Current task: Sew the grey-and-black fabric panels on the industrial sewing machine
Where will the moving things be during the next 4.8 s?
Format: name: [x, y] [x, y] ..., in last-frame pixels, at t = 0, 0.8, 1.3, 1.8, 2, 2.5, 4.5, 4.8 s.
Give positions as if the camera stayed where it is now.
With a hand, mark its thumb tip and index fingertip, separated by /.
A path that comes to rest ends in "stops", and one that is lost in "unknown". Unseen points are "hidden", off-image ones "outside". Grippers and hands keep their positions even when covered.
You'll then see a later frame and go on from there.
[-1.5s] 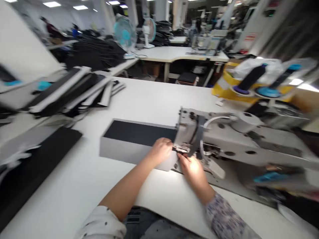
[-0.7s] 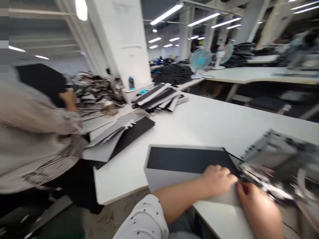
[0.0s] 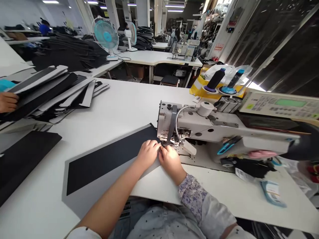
grey-and-black fabric panel: [115, 166] [118, 149] [119, 146] [114, 177] [127, 190] [132, 177] [135, 163] [137, 156]
left hand: [158, 151]/[162, 147] [155, 147]/[161, 148] [154, 142]/[157, 146] [154, 149]/[157, 143] [153, 155]/[159, 149] [156, 146]/[158, 143] [158, 145]/[159, 144] [158, 143]/[158, 143]
right hand: [162, 153]/[160, 149] [164, 150]/[162, 148] [188, 145]/[186, 141] [191, 145]/[188, 140] [193, 144]/[191, 139] [193, 148]/[191, 144] unknown

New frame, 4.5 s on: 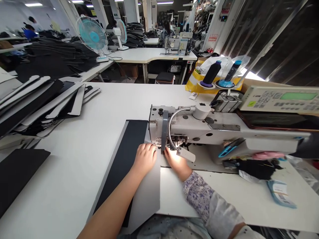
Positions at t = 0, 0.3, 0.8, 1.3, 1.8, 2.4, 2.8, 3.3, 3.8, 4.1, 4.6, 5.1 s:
grey-and-black fabric panel: [131, 174] [133, 167] [138, 156] [137, 157] [135, 167] [132, 165] [133, 158] [135, 152] stops
white printed label: hidden hidden [260, 176] [259, 175] [175, 159] [157, 152] hidden hidden hidden hidden hidden hidden
small black fabric tab: hidden hidden hidden hidden hidden hidden hidden hidden [167, 164] [163, 159] [158, 162] [162, 152]
left hand: [154, 152]/[155, 149] [155, 149]/[155, 148] [157, 165]/[156, 154] [156, 164]/[155, 154] [166, 158]/[167, 160] [155, 151]/[154, 148] [155, 147]/[154, 149] [155, 150]/[157, 148] [159, 163]/[160, 166] [157, 157]/[158, 159] [154, 157]/[154, 163] [156, 155]/[159, 152]

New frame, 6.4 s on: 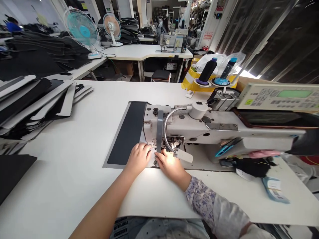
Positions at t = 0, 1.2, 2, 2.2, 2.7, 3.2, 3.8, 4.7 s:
grey-and-black fabric panel: [136, 133] [116, 164] [120, 161] [119, 160] [120, 151] [123, 139] [121, 140] [103, 166]
white printed label: hidden [129, 146] [129, 146] [129, 146] [129, 146] [129, 146] [129, 146] [106, 148]
small black fabric tab: hidden [126, 134] [126, 134] [126, 134] [126, 134] [126, 134] [126, 134] [95, 142]
small black fabric tab: hidden [139, 142] [139, 142] [139, 142] [139, 142] [139, 142] [139, 142] [117, 139]
left hand: [150, 151]/[150, 150] [153, 161]/[159, 158] [155, 180]/[159, 169] [156, 177]/[161, 165] [151, 167]/[158, 164] [148, 149]/[151, 149] [147, 145]/[148, 144] [152, 156]/[158, 152]
right hand: [158, 159]/[156, 153] [158, 167]/[163, 172] [163, 171]/[166, 176] [162, 171]/[165, 177] [158, 169]/[158, 166] [158, 156]/[157, 152] [158, 154]/[159, 152] [157, 159]/[156, 157]

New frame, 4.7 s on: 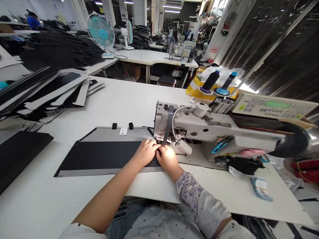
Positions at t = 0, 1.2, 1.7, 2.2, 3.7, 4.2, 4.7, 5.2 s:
grey-and-black fabric panel: [112, 151] [113, 129] [119, 147] [128, 170] [102, 193] [107, 194] [109, 193] [114, 196]
white printed label: [123, 131] [132, 112] [121, 135] [104, 168] [96, 177] [96, 177] [96, 177] [102, 180]
small black fabric tab: [114, 125] [125, 109] [110, 137] [85, 183] [75, 193] [75, 193] [75, 193] [83, 200]
small black fabric tab: [131, 125] [138, 109] [125, 128] [105, 156] [97, 164] [97, 164] [97, 164] [101, 168]
long light grey fabric strip: hidden hidden hidden outside [138, 189] [140, 192] [141, 191] [143, 203]
left hand: [155, 148]/[160, 146] [144, 125]/[142, 125] unknown
right hand: [159, 151]/[158, 150] [183, 165]/[179, 157] unknown

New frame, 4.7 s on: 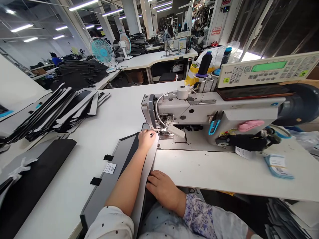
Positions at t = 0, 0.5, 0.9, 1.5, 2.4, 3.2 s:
grey-and-black fabric panel: [117, 178] [122, 180] [124, 171] [131, 157] [138, 136] [140, 123]
white printed label: [110, 168] [113, 169] [117, 160] [122, 148] [130, 126] [134, 115]
small black fabric tab: [96, 181] [100, 185] [104, 173] [111, 158] [122, 133] [127, 121]
small black fabric tab: [108, 157] [111, 160] [114, 152] [119, 140] [128, 120] [131, 110]
long light grey fabric strip: [145, 177] [147, 186] [146, 182] [148, 172] [155, 137] [155, 134]
left hand: [154, 134]/[155, 134] [152, 142]/[159, 138] [157, 143]/[158, 137] [154, 146]/[157, 139] [153, 145]/[157, 140] [154, 145]/[157, 143]
right hand: [149, 189]/[147, 188] [155, 183]/[154, 184] [157, 172]/[156, 174] [159, 162]/[157, 165] [157, 171]/[154, 170] [160, 150]/[156, 148]

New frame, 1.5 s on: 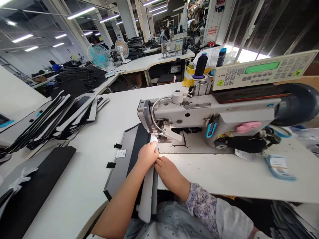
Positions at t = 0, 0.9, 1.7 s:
grey-and-black fabric panel: [130, 163] [136, 141] [138, 128]
white printed label: [121, 153] [128, 131] [132, 120]
small black fabric tab: [111, 165] [121, 138] [126, 126]
small black fabric tab: [118, 146] [126, 125] [129, 115]
long light grey fabric strip: [148, 178] [153, 141] [154, 138]
right hand: [159, 167]/[156, 170] [156, 177]/[153, 175] [159, 154]/[156, 152]

